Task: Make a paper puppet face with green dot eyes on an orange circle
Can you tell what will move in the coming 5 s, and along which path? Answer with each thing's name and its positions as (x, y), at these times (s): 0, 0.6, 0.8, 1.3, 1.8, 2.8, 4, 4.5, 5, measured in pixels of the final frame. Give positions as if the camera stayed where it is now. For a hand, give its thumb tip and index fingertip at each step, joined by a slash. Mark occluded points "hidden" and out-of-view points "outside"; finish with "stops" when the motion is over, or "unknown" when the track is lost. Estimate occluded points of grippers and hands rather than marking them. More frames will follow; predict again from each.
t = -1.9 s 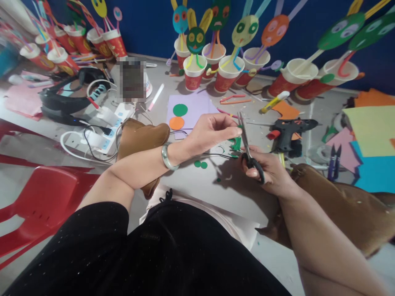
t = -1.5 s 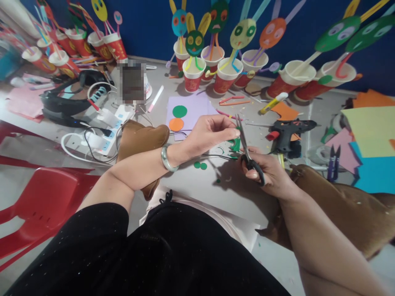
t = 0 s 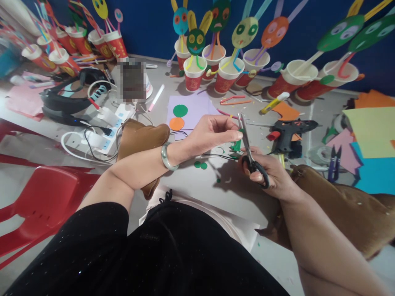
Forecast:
black-handled scissors: (249, 152) (250, 151) (249, 151) (248, 153) (249, 152) (255, 150) (254, 132) (250, 130) (252, 127)
left hand: (256, 137)/(233, 137) (258, 137)/(234, 135) (258, 137)/(234, 136) (254, 137)/(232, 136) (252, 124)/(230, 134) (242, 129)/(230, 131) (211, 168)/(211, 171) (207, 168)/(212, 175) (215, 172)/(214, 176)
right hand: (251, 179)/(251, 175) (251, 177)/(250, 175) (250, 178)/(250, 175) (251, 179)/(250, 174) (250, 179)/(250, 174) (251, 172)/(254, 170) (240, 142)/(260, 148) (239, 141)/(257, 147) (240, 136)/(257, 144)

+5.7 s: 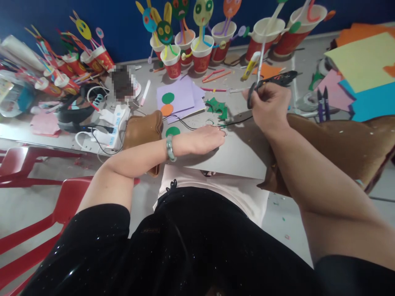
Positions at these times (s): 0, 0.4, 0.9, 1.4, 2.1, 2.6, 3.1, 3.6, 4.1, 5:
black-handled scissors: (251, 86) (263, 80) (261, 80) (258, 80) (249, 85) (250, 84) (249, 92) (251, 91) (246, 93) (227, 110)
small green paper dot: hidden hidden hidden hidden hidden hidden (233, 114) (233, 112) (228, 104) (219, 91)
left hand: (215, 142)/(211, 149) (213, 141)/(211, 147) (211, 166)/(211, 150) (214, 174)/(212, 158) (221, 155)/(219, 158) (226, 112)/(230, 116) (227, 118)/(228, 122) (239, 114)/(228, 119) (231, 102)/(225, 110) (225, 86)/(217, 102)

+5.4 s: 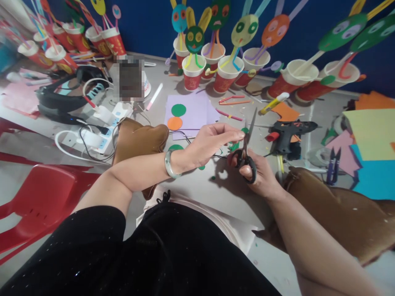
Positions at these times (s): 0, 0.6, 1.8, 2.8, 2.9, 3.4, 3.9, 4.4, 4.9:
right hand: (239, 168)/(236, 169) (239, 169)/(236, 169) (240, 169)/(238, 169) (242, 173)/(243, 172) (243, 173)/(243, 172) (245, 176)/(245, 174) (248, 177)/(247, 176) stops

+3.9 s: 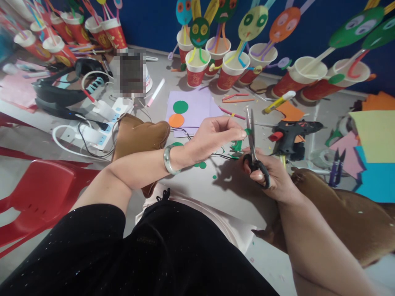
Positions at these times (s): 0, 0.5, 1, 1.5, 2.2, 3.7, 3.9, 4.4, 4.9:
left hand: (262, 130)/(234, 138) (261, 129)/(234, 136) (260, 129)/(234, 135) (258, 132)/(235, 138) (260, 135)/(235, 140) (261, 137)/(238, 142) (261, 136)/(237, 141) (263, 135)/(237, 142) (267, 136)/(238, 142)

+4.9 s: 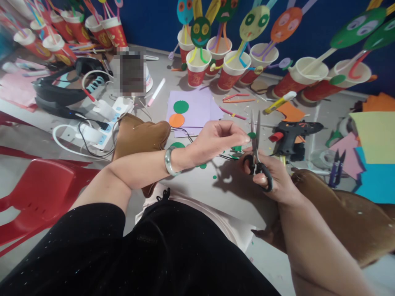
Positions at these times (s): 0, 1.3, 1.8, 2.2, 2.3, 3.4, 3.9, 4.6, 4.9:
left hand: (268, 137)/(239, 143) (266, 138)/(240, 139) (262, 141)/(237, 139) (262, 140)/(237, 138) (263, 138)/(237, 138) (256, 141)/(232, 139) (255, 141)/(231, 139) (261, 140)/(235, 140) (259, 142)/(232, 141)

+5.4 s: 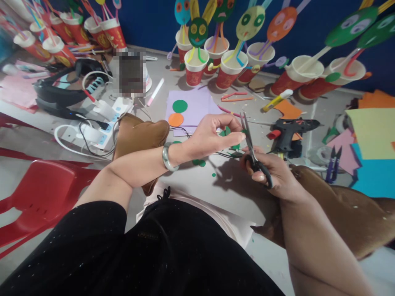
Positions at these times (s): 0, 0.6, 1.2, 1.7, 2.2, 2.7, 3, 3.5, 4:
left hand: (249, 138)/(230, 139) (259, 125)/(230, 138) (255, 139)/(231, 139) (250, 135)/(229, 139) (255, 120)/(231, 137) (259, 140)/(231, 140) (257, 140)/(231, 140) (253, 136)/(230, 139) (258, 131)/(232, 137)

